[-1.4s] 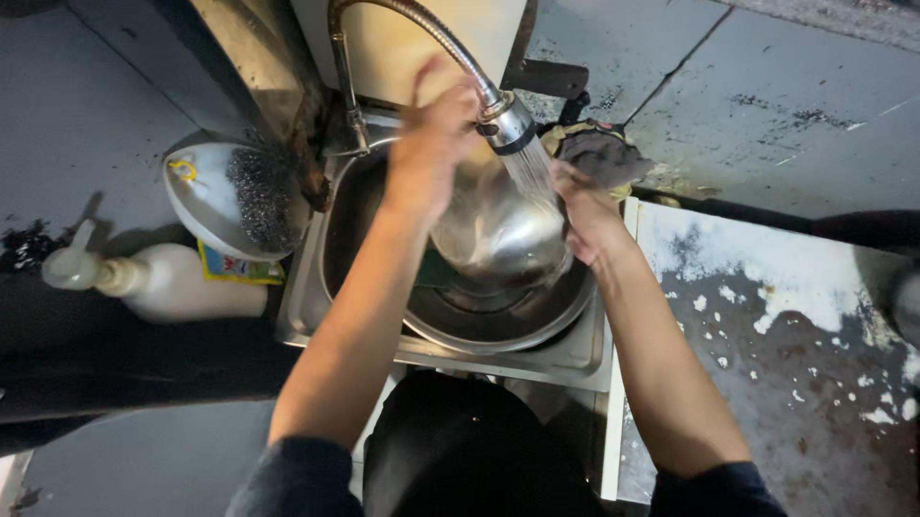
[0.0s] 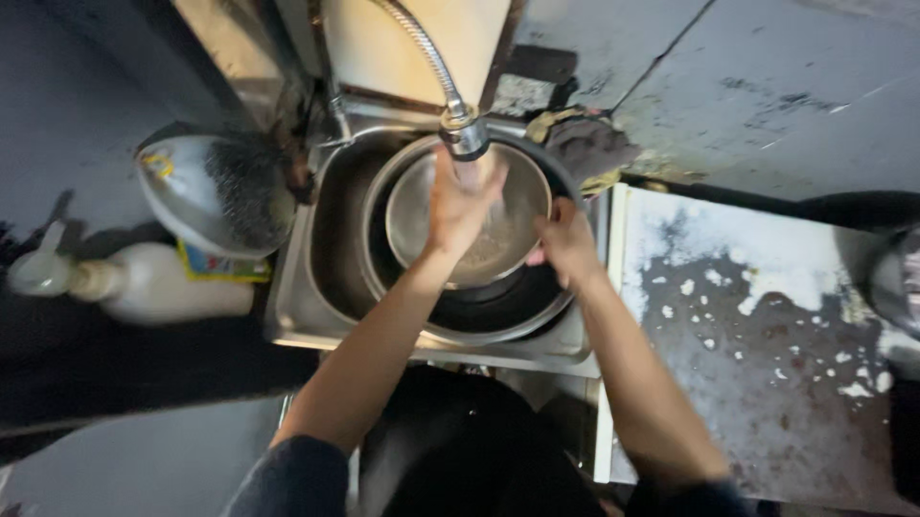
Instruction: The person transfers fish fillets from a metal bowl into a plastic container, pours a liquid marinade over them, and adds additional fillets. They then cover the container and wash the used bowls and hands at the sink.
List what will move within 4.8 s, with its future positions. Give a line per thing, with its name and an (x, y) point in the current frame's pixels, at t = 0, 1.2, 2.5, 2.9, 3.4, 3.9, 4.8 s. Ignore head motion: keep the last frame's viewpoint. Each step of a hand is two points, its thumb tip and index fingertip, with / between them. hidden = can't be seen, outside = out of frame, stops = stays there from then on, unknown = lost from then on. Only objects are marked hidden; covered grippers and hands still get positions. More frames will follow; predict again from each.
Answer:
smooth steel mixing bowl: (469, 211) (471, 200) (548, 165) (536, 162) (535, 162) (584, 206) (377, 471)
flexible chrome faucet sprayer: (463, 134) (400, 83) (453, 111) stops
left hand: (496, 177)/(462, 143) (463, 105)/(444, 50) (501, 230)/(469, 199) (523, 241)/(498, 211) (521, 241)/(495, 212) (512, 289)/(500, 266) outside
right hand: (536, 225)/(538, 222) (527, 186)/(529, 180) (593, 224)/(607, 248) (592, 226)/(607, 245) (596, 227)/(610, 243) (660, 275)/(687, 286) (433, 460)/(435, 449)

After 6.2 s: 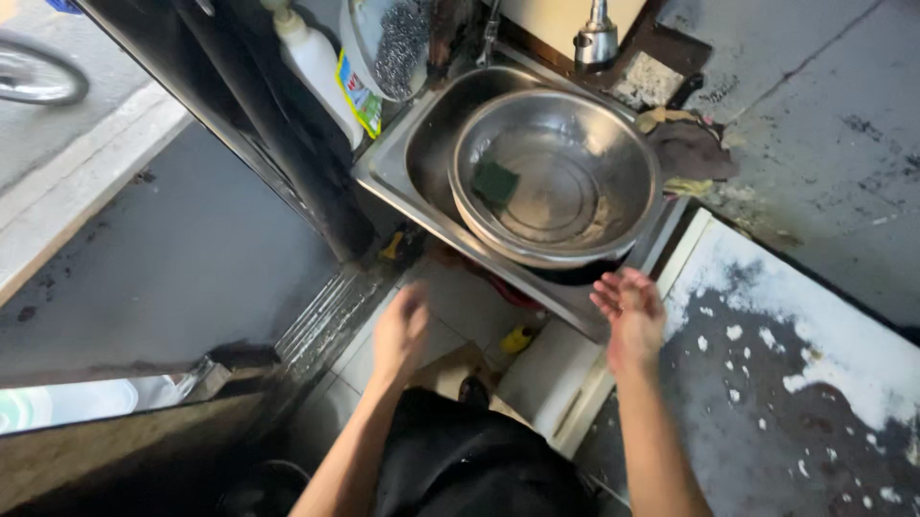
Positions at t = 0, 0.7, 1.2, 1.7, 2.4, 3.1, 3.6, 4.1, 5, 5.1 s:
large dented steel basin: (555, 178) (560, 172) (548, 186) (605, 125) (633, 86) (584, 199) (552, 183) (552, 183) (526, 187) (529, 177)
flexible chrome faucet sprayer: (595, 45) (595, 45) (595, 45) (595, 45) (595, 45) (595, 45) (595, 45) (595, 45) (592, 112) (539, 109)
chrome tap lever: (486, 50) (486, 50) (486, 50) (486, 50) (486, 50) (491, 71) (481, 72) stops
left hand: (426, 304)/(426, 295) (588, 239)/(617, 216) (521, 190)/(528, 179) (543, 212)/(538, 213) (550, 214)/(543, 212) (502, 69)/(489, 65) (620, 151)/(625, 151) (573, 159)/(581, 138) (607, 125)/(589, 110) (552, 129)/(538, 119)
right hand: (625, 275)/(621, 271) (646, 249)/(654, 245) (686, 235)/(678, 235) (707, 183)/(704, 171) (690, 170)/(703, 149) (679, 250)/(693, 250) (619, 164)/(595, 164) (605, 147)/(591, 137) (624, 210)/(619, 212) (622, 214)/(621, 206)

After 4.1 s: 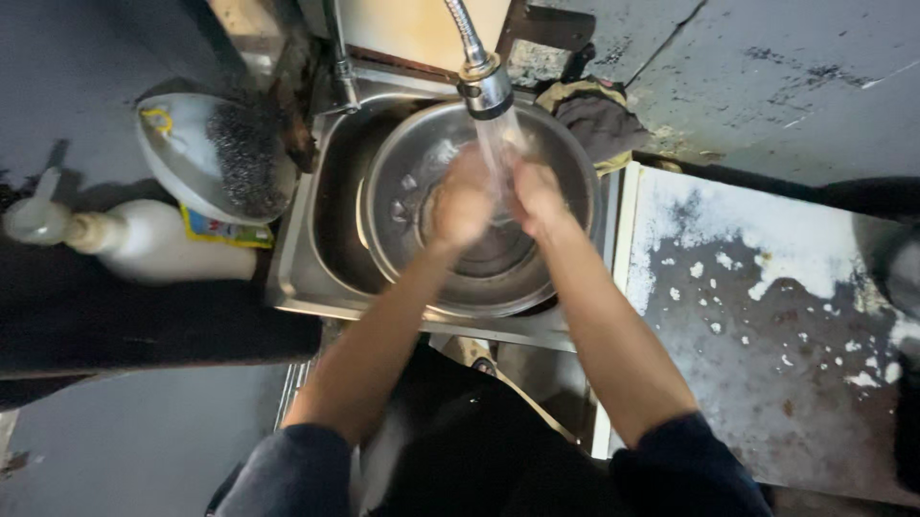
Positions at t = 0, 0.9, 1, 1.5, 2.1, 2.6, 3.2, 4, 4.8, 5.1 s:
large dented steel basin: (479, 213) (446, 209) (447, 205) (452, 202) (536, 108) (483, 158) (532, 150) (598, 151) (607, 165) (615, 176)
green and yellow sponge: hidden hidden hidden hidden (396, 216) (396, 216) (396, 216) (403, 190) (384, 94) (345, 107)
flexible chrome faucet sprayer: (484, 89) (492, 128) (429, 146) (415, 87) (373, 62) (415, 38) (408, 75) (459, 105) stops
left hand: (488, 171)/(484, 140) (510, 123)/(482, 110) (450, 149)/(428, 140) (436, 113)/(411, 71) (396, 82)/(373, 38) (450, 35)/(424, 10) (434, 69)/(400, 21) (446, 186)/(428, 158) (366, 58)/(368, 66) (343, 82)/(353, 89)
right hand: (514, 138)/(493, 127) (556, 188)/(552, 190) (558, 200)/(554, 190) (506, 277)/(509, 272) (654, 148)/(637, 179) (564, 145)/(554, 184) (638, 125)/(618, 136) (722, 180)/(682, 176) (719, 203)/(688, 205) (725, 224)/(689, 227)

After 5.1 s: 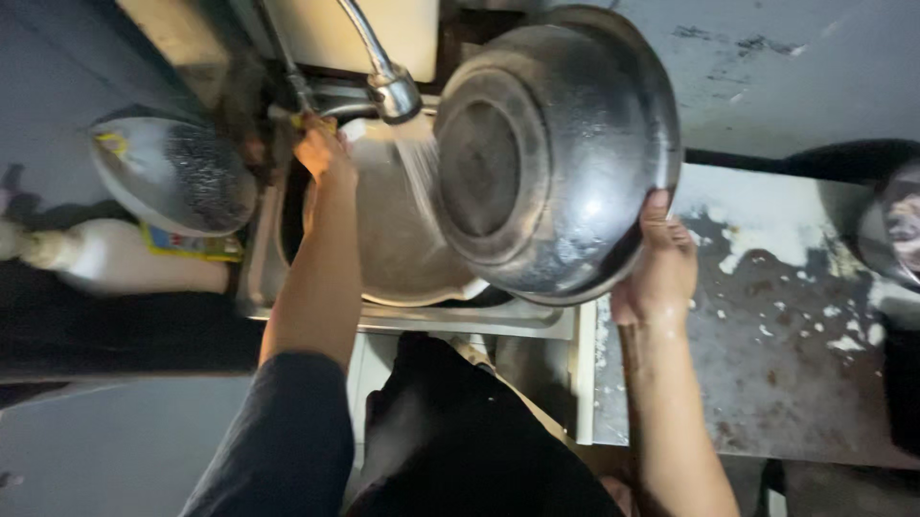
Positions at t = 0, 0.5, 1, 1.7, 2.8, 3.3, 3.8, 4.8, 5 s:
large dented steel basin: (555, 158) (570, 156) (728, 214) (728, 298) stops
beige plastic basin: (400, 223) (400, 223) (400, 223) (403, 201) (387, 193) (441, 208) (422, 194) (372, 207) (395, 210)
green and yellow sponge: (306, 124) (338, 142) (406, 251) (460, 253) hidden hidden (184, 156) stops
flexible chrome faucet sprayer: (395, 95) (395, 95) (395, 95) (395, 95) (395, 95) (395, 95) (395, 95) (333, 83) (393, 103)
left hand: (303, 100)/(315, 107) (348, 141)/(305, 101) (409, 255)/(410, 244) (449, 273)/(478, 253) (426, 192)/(429, 200) (275, 172)/(257, 134) (311, 86)/(284, 94) (391, 98)/(370, 76) (446, 124)/(426, 101)
right hand: (663, 192)/(633, 200) (698, 200)/(658, 175) (751, 351)/(764, 335) (494, 266)/(528, 245) (529, 234)/(540, 206) (560, 235)/(574, 221) (551, 224)/(555, 219) (487, 218)/(494, 202) (517, 218)/(516, 221)

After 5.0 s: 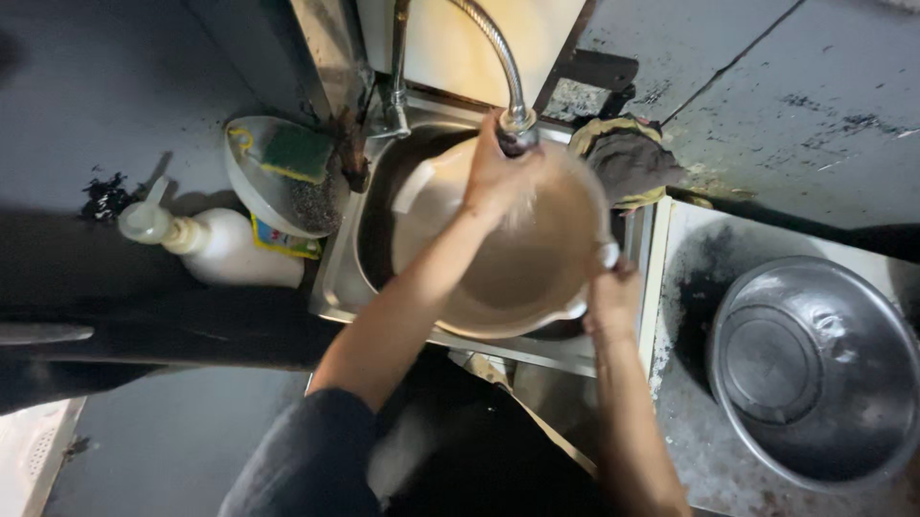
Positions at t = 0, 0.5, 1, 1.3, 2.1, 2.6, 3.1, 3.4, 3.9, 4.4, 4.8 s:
large dented steel basin: (815, 373) (815, 373) (815, 373) (815, 373) (893, 374) (442, 464) (398, 467) (428, 378) (454, 318) hidden hidden
beige plastic basin: (503, 237) (592, 212) (623, 192) (624, 210) (530, 264) (308, 444) hidden hidden hidden hidden hidden
flexible chrome faucet sprayer: (517, 132) (539, 134) stops
chrome tap lever: (388, 132) (403, 113) (403, 123) stops
left hand: (539, 152)/(521, 127) (437, 162)/(406, 121) (576, 283)/(573, 274) (565, 277)/(567, 277) (497, 411)/(474, 362) outside outside outside outside (422, 387)/(418, 374) (481, 236)/(479, 234)
right hand: (593, 254)/(588, 256) (639, 283)/(647, 292) (632, 305)/(646, 310) (693, 309)/(697, 322) (809, 486)/(799, 473) (558, 513)/(557, 488) (496, 478)/(491, 461) (489, 407)/(490, 398) (473, 289)/(470, 290) (439, 404)/(437, 400) (556, 379)/(545, 370)

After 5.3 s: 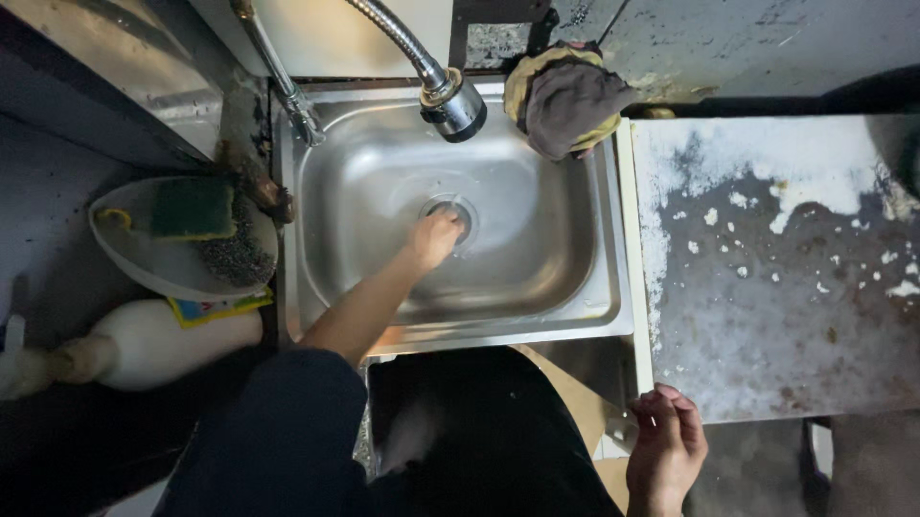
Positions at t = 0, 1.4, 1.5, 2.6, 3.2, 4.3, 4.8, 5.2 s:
left hand: (456, 231)/(456, 231) (457, 240)/(458, 240) (457, 224)/(459, 231) (335, 381)/(334, 374) outside (393, 488)/(365, 468) (561, 207)/(552, 208) (745, 45)/(750, 28)
right hand: (662, 402)/(662, 388) (695, 476)/(693, 465) (690, 464)/(689, 455) (450, 375)/(435, 374) (498, 342)/(497, 340) (559, 265)/(544, 261) (713, 276)/(697, 267) (766, 225)/(751, 222)

